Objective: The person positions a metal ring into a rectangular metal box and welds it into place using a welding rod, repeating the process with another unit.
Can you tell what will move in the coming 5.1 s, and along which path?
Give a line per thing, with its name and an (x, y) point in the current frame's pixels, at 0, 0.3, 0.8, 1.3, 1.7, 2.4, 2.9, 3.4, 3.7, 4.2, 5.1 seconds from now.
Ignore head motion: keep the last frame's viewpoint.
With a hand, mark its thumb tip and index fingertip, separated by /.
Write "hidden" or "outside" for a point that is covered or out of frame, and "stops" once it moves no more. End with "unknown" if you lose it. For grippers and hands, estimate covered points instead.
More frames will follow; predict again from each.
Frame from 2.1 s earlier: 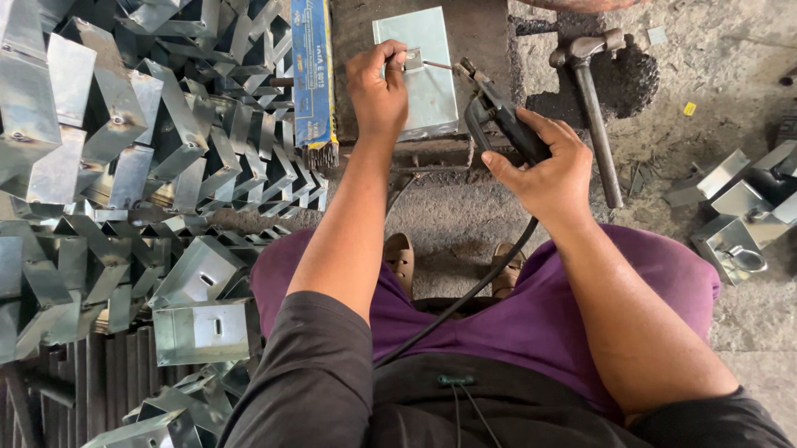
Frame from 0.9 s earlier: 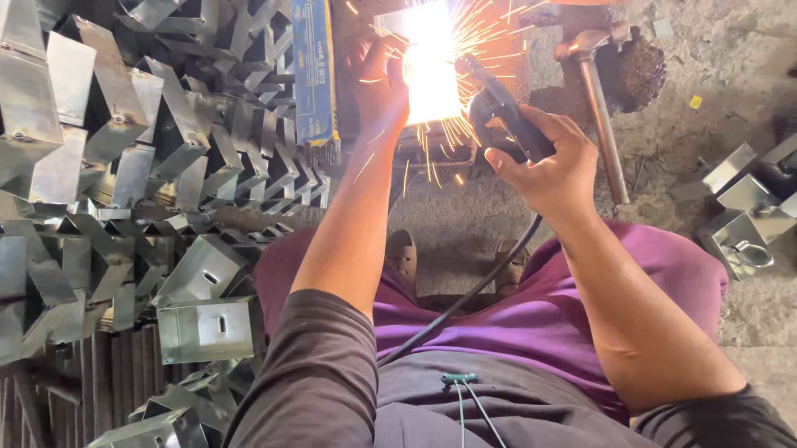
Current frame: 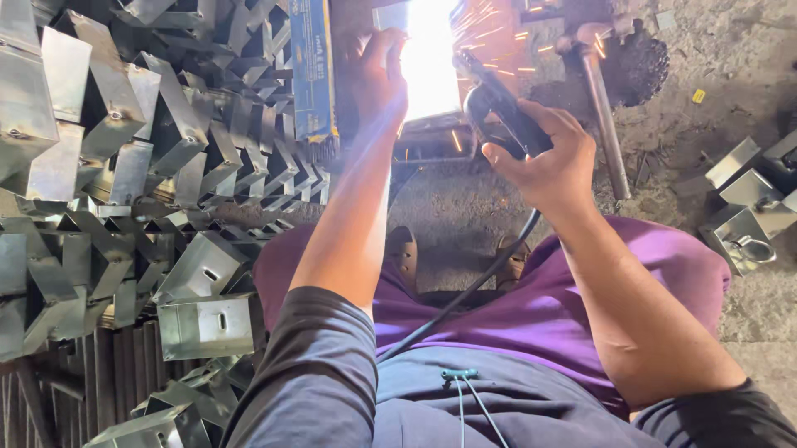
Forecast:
black welding electrode holder: (506, 108) (503, 109) (540, 81) (548, 76) (536, 92) (647, 66) (526, 126) (529, 130) (528, 122) (531, 120) (528, 126)
rectangular metal box: (421, 62) (420, 61) (418, 61) (408, 66) (398, 67) (417, 54) (431, 100) (435, 93) (438, 86) stops
metal ring with tab: (412, 48) (411, 48) (410, 48) (404, 53) (393, 53) (418, 41) (432, 92) hidden hidden hidden hidden
left hand: (397, 45)/(402, 39) (392, 47)/(398, 38) (399, 42)/(397, 35) (393, 86)/(358, 69) (445, 114)/(369, 93) (374, 120)/(430, 113) (379, 154)/(367, 57) (380, 142)/(368, 64) (383, 143)/(371, 56) (386, 139)/(375, 54) (391, 139)/(371, 48)
right hand: (490, 149)/(518, 101) (487, 150)/(515, 104) (565, 96)/(551, 89) (553, 112)/(558, 77) (522, 135)/(548, 93) (618, 117)/(666, 72) (523, 167)/(557, 124) (519, 166)/(549, 129) (531, 155)/(552, 127) (530, 154)/(554, 124) (568, 130)/(570, 109)

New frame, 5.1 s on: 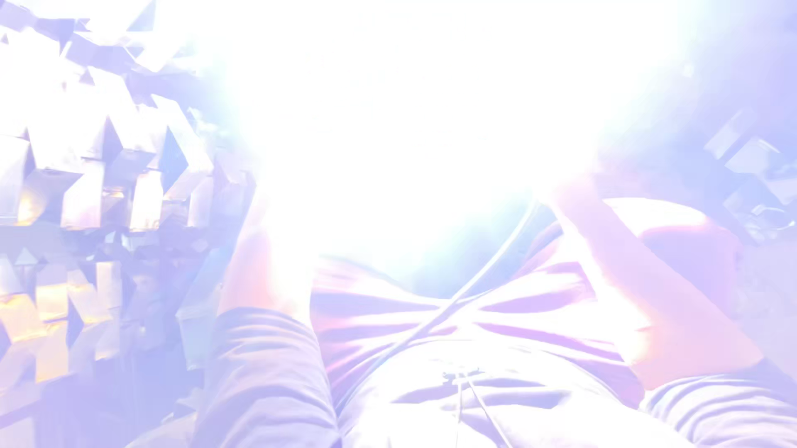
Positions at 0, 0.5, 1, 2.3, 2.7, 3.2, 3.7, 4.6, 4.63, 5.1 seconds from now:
black welding electrode holder: (480, 122) (473, 124) (369, 168) (372, 164) (371, 162) (374, 162) (353, 152) (731, 253) (717, 256) (684, 260)
rectangular metal box: (389, 101) (375, 106) (375, 106) (375, 106) (375, 106) (375, 106) (375, 106) (375, 106) (375, 106) outside
metal ring with tab: hidden (393, 89) (393, 89) (393, 89) (393, 89) (393, 89) (393, 89) (393, 89) (393, 89) outside
left hand: (367, 149)/(342, 69) (300, 140)/(304, 141) (298, 143)/(300, 141) (292, 139)/(298, 139) (289, 138)/(295, 138) (290, 138)/(296, 138) (292, 139)/(280, 129) (354, 149)/(325, 55) (353, 148)/(338, 58) (760, 176)/outside
right hand: (522, 124)/(524, 105) (475, 188)/(468, 123) (375, 226)/(366, 201) (380, 210)/(372, 187) (380, 207)/(370, 182) (379, 209)/(373, 184) (363, 206)/(366, 188) (756, 291)/(714, 283) (750, 289)/(706, 287) (735, 270)/(703, 294)

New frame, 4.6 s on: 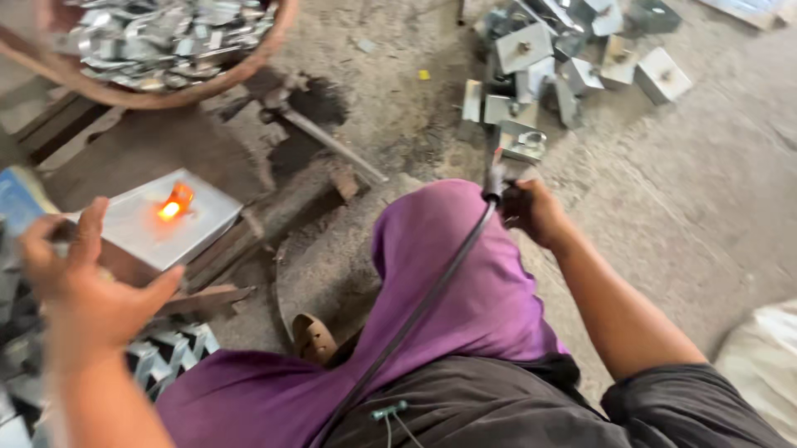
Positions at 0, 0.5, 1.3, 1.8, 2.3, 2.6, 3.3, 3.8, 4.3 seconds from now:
black welding electrode holder: (496, 177) (487, 191) hidden hidden hidden (516, 211) stops
rectangular metal box: (158, 224) (456, 48) hidden hidden hidden hidden hidden hidden hidden
metal ring with tab: (179, 199) (478, 43) hidden hidden hidden hidden hidden hidden hidden
rectangular metal box: hidden hidden hidden outside outside (197, 315) (222, 278) stops
metal ring with tab: hidden hidden hidden hidden hidden hidden hidden (104, 91) (183, 255)
metal-handled hammer: (324, 137) (324, 137) (324, 137) (324, 137) (324, 137) (324, 137) (324, 137) (324, 137) (307, 152)
left hand: (174, 273)/(101, 208) (433, 115)/(419, 0) outside outside outside (201, 308)/(200, 319) (185, 107)/(179, 91) (170, 125)/(148, 100) (160, 240)/(164, 241)
right hand: (523, 183)/(505, 198) (507, 177)/(509, 204) (300, 158)/(310, 168) (263, 227)/(278, 226) (273, 245)/(281, 237) (267, 215)/(274, 211) (285, 227)/(286, 225) (290, 213)/(290, 209) (328, 170)/(330, 143)

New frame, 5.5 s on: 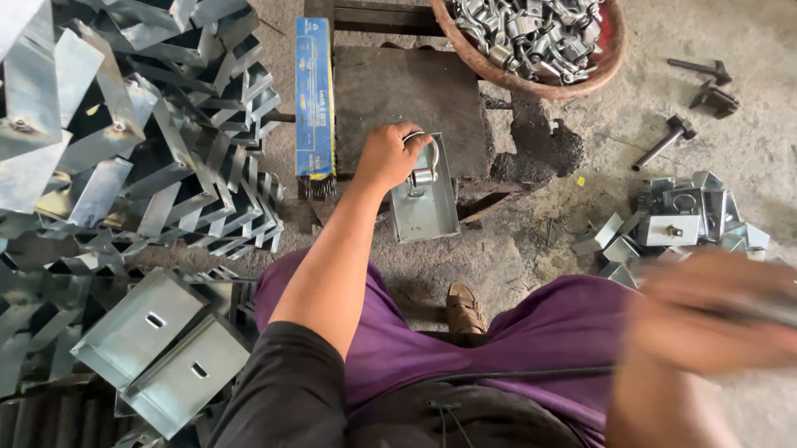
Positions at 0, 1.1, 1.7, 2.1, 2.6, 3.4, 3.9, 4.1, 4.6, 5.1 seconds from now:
black welding electrode holder: (684, 330) (684, 330) (684, 330) (684, 330) (666, 334) (724, 280) (573, 178) (539, 171) (504, 170) (500, 169)
rectangular metal box: (423, 189) (427, 182) (423, 151) (415, 152) (425, 132) (425, 130) (417, 130) stops
metal ring with tab: (422, 162) (418, 164) (422, 146) (412, 141) (422, 120) (423, 118) (416, 121) stops
metal-handled hammer: (753, 302) (496, 219) (580, 181) (601, 176) stops
left hand: (430, 137)/(421, 133) (410, 144)/(407, 131) (426, 215)/(426, 201) (415, 141)/(412, 130) (422, 116)/(421, 109) (418, 115)/(414, 109) (409, 116)/(406, 111) stops
right hand: (637, 284)/(633, 257) (502, 248)/(504, 243) (557, 206)/(561, 190) (585, 214)/(605, 188) (666, 333)/(646, 338) (695, 293)/(741, 272) (562, 190)/(554, 167) (502, 207)/(522, 169) (470, 204)/(497, 169) (467, 204)/(493, 171)

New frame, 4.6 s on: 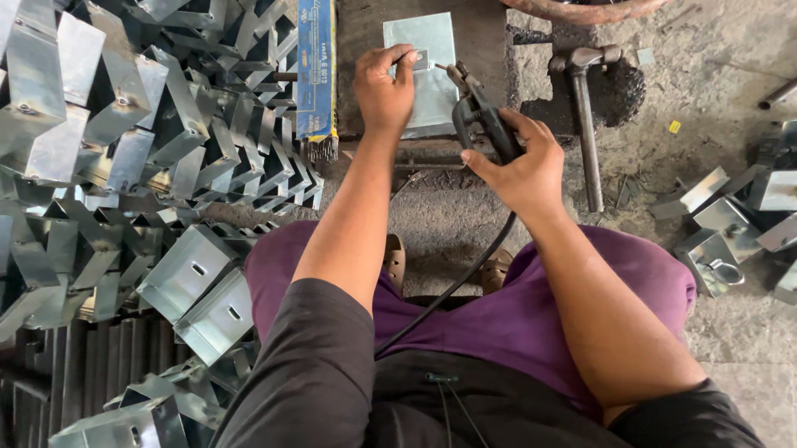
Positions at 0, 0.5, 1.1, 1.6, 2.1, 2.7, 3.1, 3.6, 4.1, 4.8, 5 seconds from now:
black welding electrode holder: (488, 117) (487, 116) (487, 117) (486, 115) (486, 117) (511, 101) (506, 107) (509, 111) (539, 104) (538, 132) (515, 133)
rectangular metal box: (422, 75) (425, 75) (428, 75) (429, 74) (429, 74) (429, 76) (426, 76) (426, 76) (401, 81) (429, 106) (433, 105)
metal ring with tab: (420, 60) (423, 62) hidden hidden hidden (423, 67) (423, 63) (423, 63) (398, 102) (429, 96) (435, 96)
left hand: (414, 55)/(408, 50) (416, 57)/(410, 52) (415, 58)/(413, 53) (417, 55)/(415, 52) (417, 55)/(418, 51) (414, 58)/(413, 52) (400, 50)/(397, 45) (468, 129)/(398, 93) (364, 133)/(426, 128) (382, 148)/(384, 69) (384, 154)/(374, 68)
right hand: (468, 156)/(507, 114) (465, 157)/(504, 116) (465, 158)/(501, 116) (464, 156)/(495, 114) (464, 158)/(496, 115) (489, 133)/(519, 107) (485, 137)/(518, 108) (499, 132)/(526, 110) (549, 118)/(563, 105) (525, 144)/(548, 117) (500, 167)/(531, 130)

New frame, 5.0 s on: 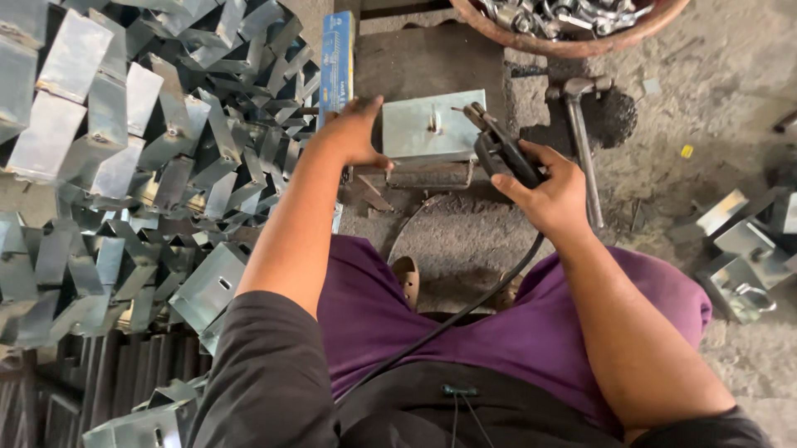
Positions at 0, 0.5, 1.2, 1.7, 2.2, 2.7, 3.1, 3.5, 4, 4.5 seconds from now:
black welding electrode holder: (504, 147) (496, 150) (499, 148) (495, 147) (499, 147) (545, 121) (484, 152) (404, 175) (408, 176) (413, 170)
left hand: (389, 174)/(378, 97) (374, 159)/(372, 103) (377, 160)/(372, 108) (382, 164)/(371, 113) (385, 161)/(374, 111) (381, 129)/(364, 110) (344, 135)/(348, 135) (339, 132)/(344, 134) (335, 132)/(339, 136) (333, 131)/(338, 131)
right hand: (496, 180)/(524, 145) (486, 186)/(508, 148) (490, 179)/(511, 144) (490, 179)/(509, 145) (492, 179)/(512, 145) (563, 143)/(531, 129) (484, 227)/(465, 183) (395, 235)/(391, 200) (393, 217)/(396, 179) (398, 209)/(403, 173)

